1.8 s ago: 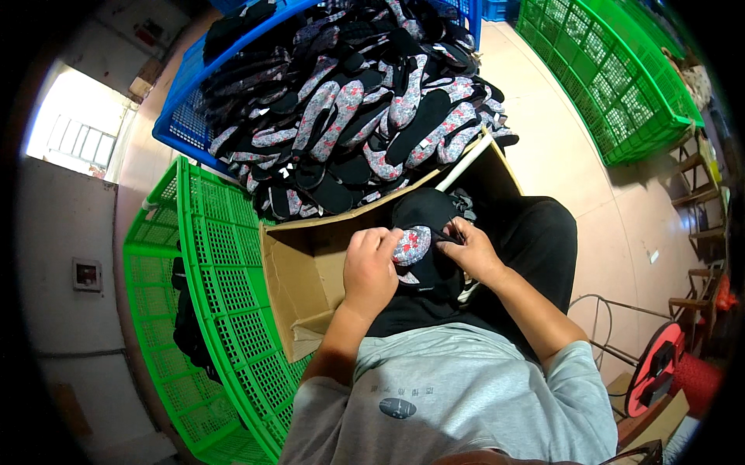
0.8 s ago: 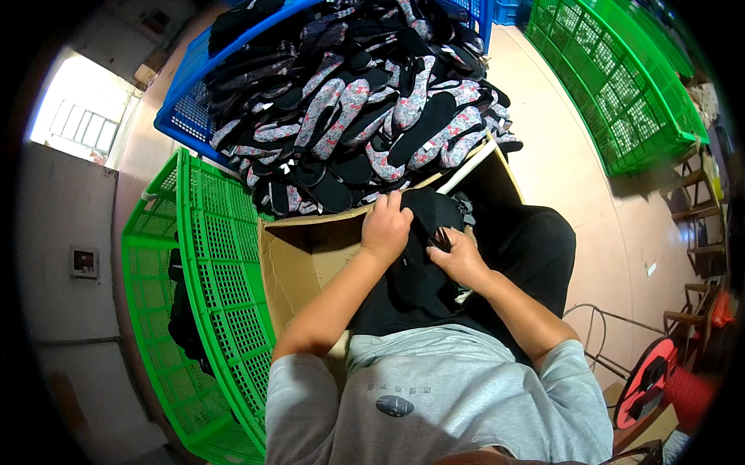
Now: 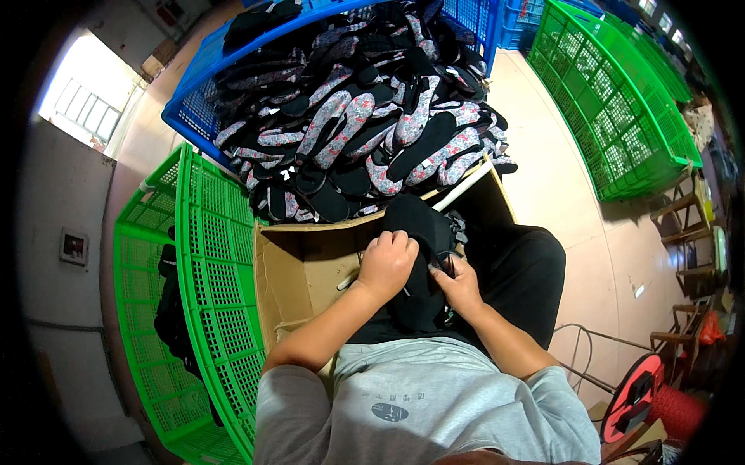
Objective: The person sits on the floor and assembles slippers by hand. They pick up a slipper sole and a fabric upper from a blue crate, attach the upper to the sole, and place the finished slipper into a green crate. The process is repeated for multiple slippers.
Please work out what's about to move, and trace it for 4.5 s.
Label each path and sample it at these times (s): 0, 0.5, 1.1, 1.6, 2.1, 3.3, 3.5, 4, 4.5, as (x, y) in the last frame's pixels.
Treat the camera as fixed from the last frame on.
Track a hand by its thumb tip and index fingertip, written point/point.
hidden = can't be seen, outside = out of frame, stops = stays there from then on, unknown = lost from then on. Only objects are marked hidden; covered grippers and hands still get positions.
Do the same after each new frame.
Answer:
black slipper with floral lining: (421, 265) (411, 269) (405, 266) (422, 260) (416, 268) (412, 247) (412, 251) (428, 266) (334, 228)
metal thread snips: (446, 265) (463, 259) (478, 251) (492, 243) (482, 246) (495, 243) (502, 244) (502, 243) (475, 254)
left hand: (405, 253)/(407, 245) (376, 239)/(379, 208) (372, 227)/(356, 206) (368, 225)/(360, 220) (372, 234)/(357, 227) (362, 245)/(361, 227) (351, 252)/(359, 235) (379, 266)/(384, 262) (311, 253)/(326, 253)
right hand: (432, 271)/(436, 271) (439, 273)/(450, 273) (462, 251)/(455, 244) (474, 239)/(467, 238) (464, 244)/(461, 243) (481, 241)/(480, 239) (485, 242)/(487, 233) (496, 238)/(487, 236) (475, 242)/(469, 241)

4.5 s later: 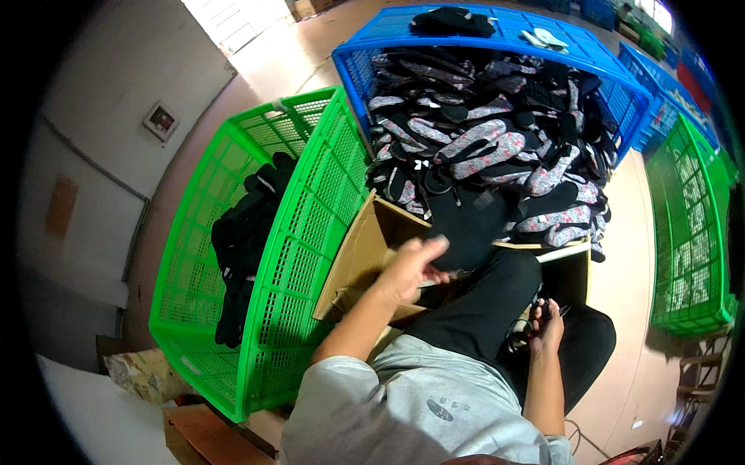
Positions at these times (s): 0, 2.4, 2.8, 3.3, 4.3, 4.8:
black slipper with floral lining: (554, 171) (545, 176) (517, 269) (500, 306) (505, 330) (502, 325)
metal thread snips: (547, 314) (524, 310) (553, 308) (532, 310) (548, 308) (547, 307)
left hand: (440, 240)/(447, 247) (519, 183)/(518, 187) (458, 291)/(465, 273) (431, 342)/(432, 319) (517, 305)/(529, 294) (537, 269)/(534, 270)
right hand: (552, 303)/(547, 300) (515, 309)/(513, 297) (538, 302)/(546, 290) (518, 308)/(530, 301) (537, 302)/(535, 305) (537, 301)/(534, 304)

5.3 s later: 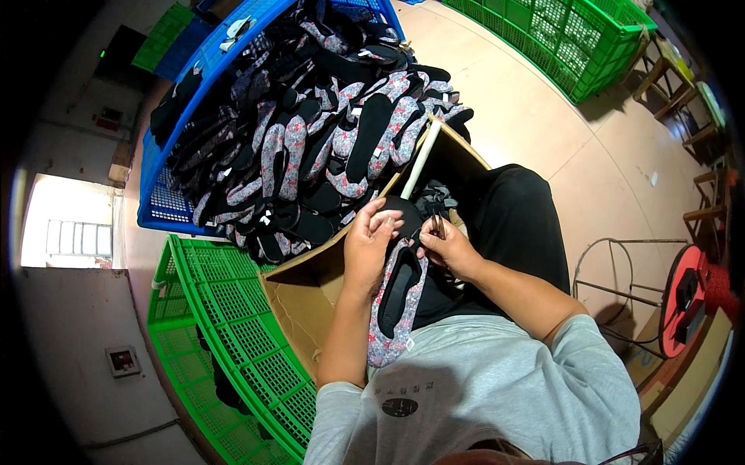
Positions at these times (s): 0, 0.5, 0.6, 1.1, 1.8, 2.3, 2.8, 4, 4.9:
black slipper with floral lining: (397, 302) (401, 305) (402, 304) (401, 301) (381, 286) (384, 287) (391, 280) stops
metal thread snips: (438, 227) (440, 222) (442, 221) (483, 191) (500, 186) (428, 247) (429, 253) (466, 210) (456, 208)
left hand: (392, 218)/(389, 207) (414, 257)/(403, 246) (413, 259)/(405, 246) (402, 253)/(399, 248) (347, 233)/(355, 230) (345, 236)/(346, 235) (342, 240)/(325, 232) (400, 272)/(390, 244) (402, 272)/(389, 245)
right hand: (421, 234)/(424, 236) (423, 233)/(426, 235) (424, 231)/(427, 233) (460, 195)/(461, 197) (477, 183)/(478, 186) (412, 259)/(406, 238) (413, 270)/(414, 273) (448, 215)/(448, 213) (445, 220)/(440, 202)

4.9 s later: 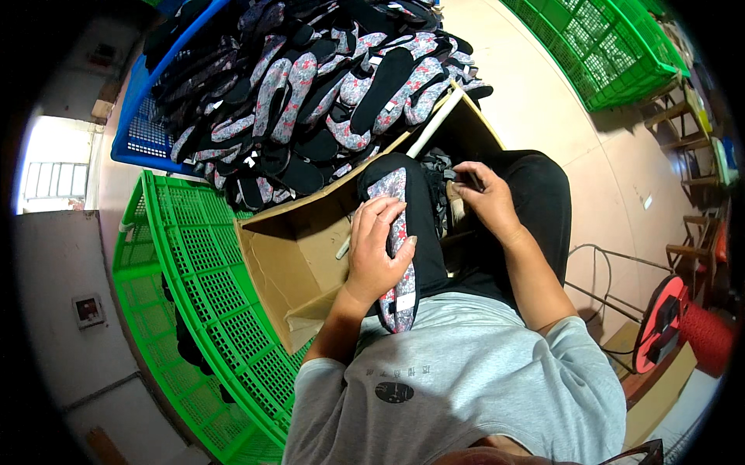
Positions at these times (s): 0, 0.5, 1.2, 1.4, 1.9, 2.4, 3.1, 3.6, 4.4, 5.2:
black slipper with floral lining: (397, 250) (396, 251) (417, 255) (411, 255) (410, 257) (405, 260) (388, 271) (394, 271) stops
metal thread snips: (471, 180) (467, 182) (453, 192) (448, 192) (445, 195) (446, 192) (441, 192) hidden hidden hidden
left hand: (410, 239)/(403, 207) (409, 239)/(403, 207) (419, 238)/(420, 228) (397, 206)/(391, 192) (411, 204)/(405, 191) (415, 173)/(416, 170) (392, 187)/(395, 183) (394, 183)/(396, 181) (413, 182)/(415, 179) (418, 180)/(419, 180)
right hand: (458, 191)/(456, 171) (454, 186)/(454, 172) (438, 196)/(439, 194) (435, 195)/(434, 193) (431, 198)/(429, 195) (426, 204)/(424, 197) (429, 208)/(424, 203) (440, 206)/(428, 205) (428, 208)/(425, 211) (426, 205)/(426, 210)

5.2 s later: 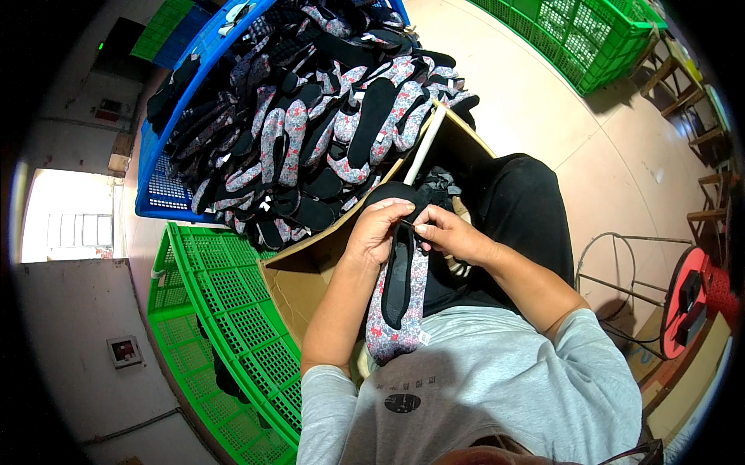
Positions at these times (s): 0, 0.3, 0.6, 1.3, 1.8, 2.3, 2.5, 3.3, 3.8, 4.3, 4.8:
metal thread snips: hidden hidden hidden hidden hidden hidden hidden (406, 239) (433, 211) (421, 227) (428, 222)
left hand: (408, 206)/(409, 205) (409, 206)/(410, 205) (409, 205)/(410, 205) (408, 179)/(411, 177) (388, 220)/(390, 205) (398, 243)/(397, 234) (394, 242)/(392, 233) (396, 240)/(394, 233) (399, 245)/(385, 219) (399, 261)/(389, 233) (399, 252)/(401, 227)
right hand: (418, 228)/(419, 232) (418, 227)/(420, 232) (417, 227)/(421, 233) (419, 227)/(419, 232) (421, 224)/(420, 230) (423, 228)/(419, 232) (418, 243)/(415, 237) (417, 248)/(419, 239) (435, 210)/(430, 211) (422, 247)/(414, 214) (429, 236)/(424, 218)

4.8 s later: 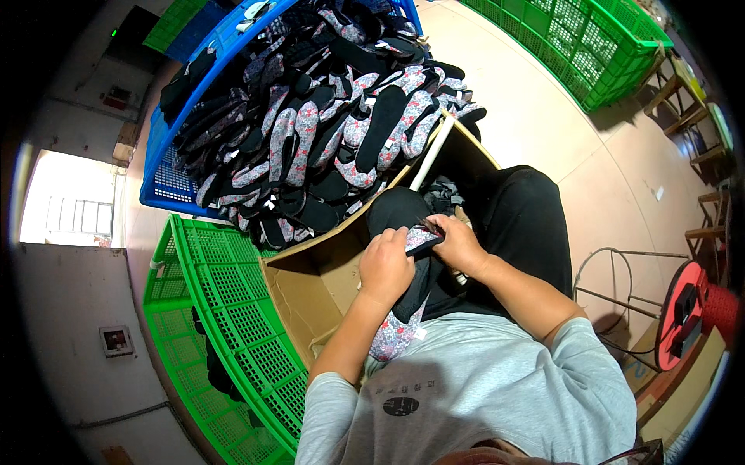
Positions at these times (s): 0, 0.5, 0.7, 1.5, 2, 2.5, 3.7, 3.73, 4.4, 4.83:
black slipper with floral lining: (405, 293) (412, 291) (419, 286) (421, 297) (420, 299) (412, 290) (401, 295) stops
left hand: (403, 256)/(406, 230) (407, 251)/(408, 224) (407, 249)/(410, 223) (413, 271)/(413, 270) (418, 284)/(433, 266) (415, 276)/(420, 255) (378, 256)/(374, 249) (376, 257)/(373, 250) (401, 246)/(394, 231) (392, 231)/(390, 229)
right hand: (433, 241)/(428, 224) (430, 240)/(423, 228) (431, 236)/(424, 223) (431, 258)/(411, 256) (418, 249)/(414, 254) (413, 242)/(413, 248) (414, 255)/(416, 249) (413, 255)/(416, 249) (415, 250)/(416, 248) (417, 245)/(415, 241)

